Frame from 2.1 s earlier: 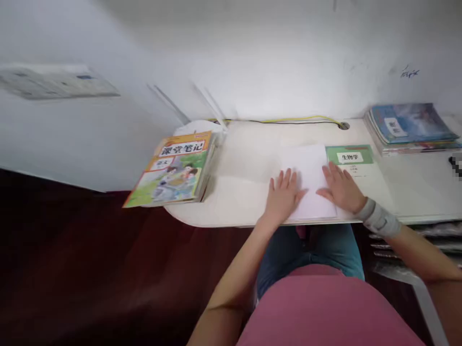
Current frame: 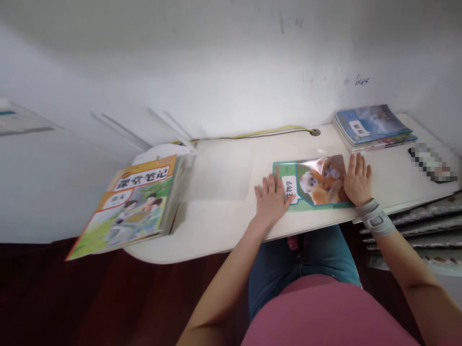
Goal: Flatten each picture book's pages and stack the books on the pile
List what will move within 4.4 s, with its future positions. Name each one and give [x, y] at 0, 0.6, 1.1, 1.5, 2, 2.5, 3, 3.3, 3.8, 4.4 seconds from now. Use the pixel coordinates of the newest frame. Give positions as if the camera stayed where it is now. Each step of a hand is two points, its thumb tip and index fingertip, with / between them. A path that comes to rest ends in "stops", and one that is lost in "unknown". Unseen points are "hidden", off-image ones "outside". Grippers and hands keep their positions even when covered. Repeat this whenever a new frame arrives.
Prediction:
green biology textbook with monkey cover: [313, 184] [313, 184] [314, 183] [305, 184] [306, 184] [303, 186] stops
left hand: [294, 195]/[281, 179] [282, 172]/[275, 168] [274, 159]/[274, 160] [268, 162]/[268, 161] [308, 173]/[294, 164] [302, 179]/[296, 165] [292, 173]/[285, 163] [297, 174]/[292, 163] [269, 174]/[263, 166] [265, 164]/[259, 156]
right hand: [343, 174]/[351, 155] [339, 167]/[342, 161] [335, 152]/[336, 153] [327, 152]/[328, 150] [324, 152]/[324, 148] [292, 169]/[292, 164] [309, 168]/[308, 160] [302, 173]/[302, 162] [331, 160]/[333, 154] [330, 152]/[331, 150]

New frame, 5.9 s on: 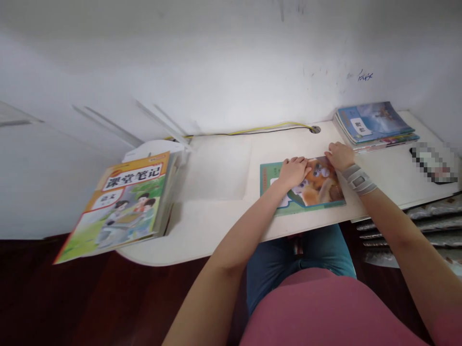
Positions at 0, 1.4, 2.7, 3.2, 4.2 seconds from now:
green biology textbook with monkey cover: [303, 186] [303, 185] [374, 118] [382, 118] [374, 121]
left hand: [311, 167]/[310, 162] [265, 181]/[264, 181] [347, 131]/[345, 128] [337, 131]/[336, 125] [218, 194]/[204, 185]
right hand: [322, 154]/[326, 153] [319, 170]/[321, 156] [402, 117]/[402, 122] [368, 128]/[371, 117] [309, 175]/[308, 165]

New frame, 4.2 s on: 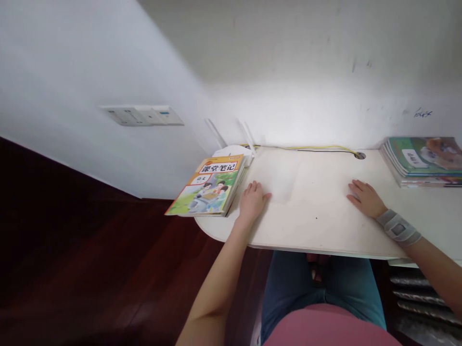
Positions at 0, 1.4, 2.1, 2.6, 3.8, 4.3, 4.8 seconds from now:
yellow Chinese class notes book: [208, 185] [208, 185] [208, 185] [208, 185] [202, 181] [297, 171] [313, 200]
clear plastic book cover: [272, 179] [368, 211] [341, 199] [348, 198] [352, 202] stops
left hand: [268, 194]/[259, 184] [318, 207]/[317, 202] [326, 228]/[323, 210] [333, 224]/[333, 224] [206, 185]/[208, 182] [269, 177]/[269, 163] [293, 202]/[293, 195]

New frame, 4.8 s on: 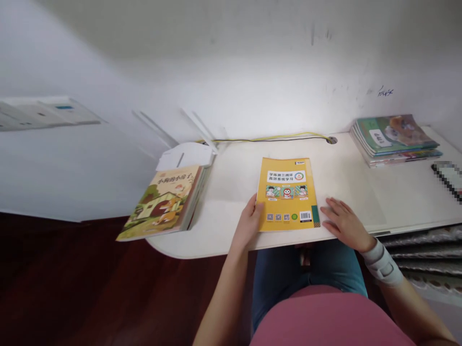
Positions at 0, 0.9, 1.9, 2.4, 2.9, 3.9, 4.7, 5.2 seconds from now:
yellow Chinese class notes book: [288, 194] [300, 197] [284, 204] [284, 202] [275, 203] [272, 199] [274, 203] [273, 203]
left hand: [264, 202]/[265, 193] [260, 216]/[262, 207] [243, 197]/[250, 189] [280, 206]/[275, 189] [256, 211]/[248, 196] [252, 211]/[243, 220] [267, 213]/[258, 217] [257, 212]/[253, 212]
right hand: [325, 223]/[321, 210] [309, 233]/[303, 214] [295, 237]/[291, 217] [295, 236]/[294, 214] [300, 238]/[295, 219] [293, 243]/[287, 220] [255, 203]/[265, 209] [257, 203]/[261, 207]

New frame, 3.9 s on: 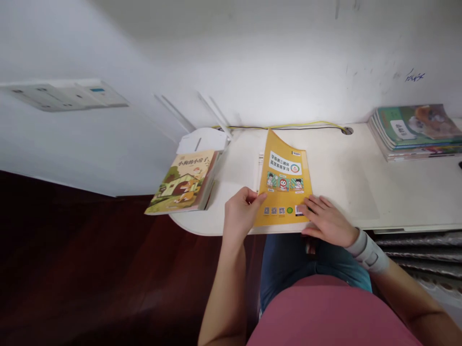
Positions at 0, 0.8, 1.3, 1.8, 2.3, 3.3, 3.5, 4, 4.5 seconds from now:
yellow Chinese class notes book: [284, 185] [286, 188] [286, 188] [284, 188] [289, 185] [298, 186] [301, 187] [303, 186] [300, 188]
left hand: [264, 195]/[255, 203] [279, 198]/[270, 201] [269, 196]/[265, 196] [275, 202]/[269, 188] [283, 216]/[273, 195] [346, 209]/[345, 194] [349, 210]/[348, 196] [345, 195]/[347, 187] [341, 176]/[335, 162]
right hand: [302, 230]/[298, 208] [267, 188]/[277, 195] [269, 188]/[273, 192] [272, 197]/[288, 202] [283, 180]/[291, 198] [354, 197]/[350, 185] [354, 196]/[351, 183] [349, 197]/[347, 187] [349, 198]/[348, 188]

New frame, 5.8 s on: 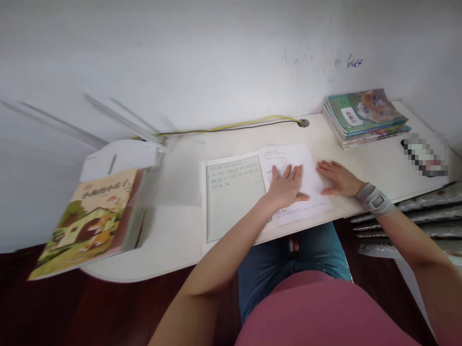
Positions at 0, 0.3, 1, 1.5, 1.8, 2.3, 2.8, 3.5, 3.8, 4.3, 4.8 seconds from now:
yellow Chinese class notes book: [264, 193] [265, 193] [269, 192] [271, 191] [272, 192] [274, 189] [272, 191] [280, 190] [279, 189] [295, 179] [326, 178]
clear plastic book cover: [321, 183] [322, 183] [324, 182] [324, 181] [324, 182] hidden hidden hidden hidden [271, 207] [271, 207]
left hand: [309, 197]/[304, 167] [309, 198]/[305, 167] [302, 201]/[293, 176] [303, 202]/[295, 175] [306, 202]/[298, 175] [239, 193]/[220, 177] [228, 197]/[216, 181] [228, 195]/[219, 181] [221, 190]/[219, 181] [270, 161]/[257, 131] [311, 176]/[305, 160]

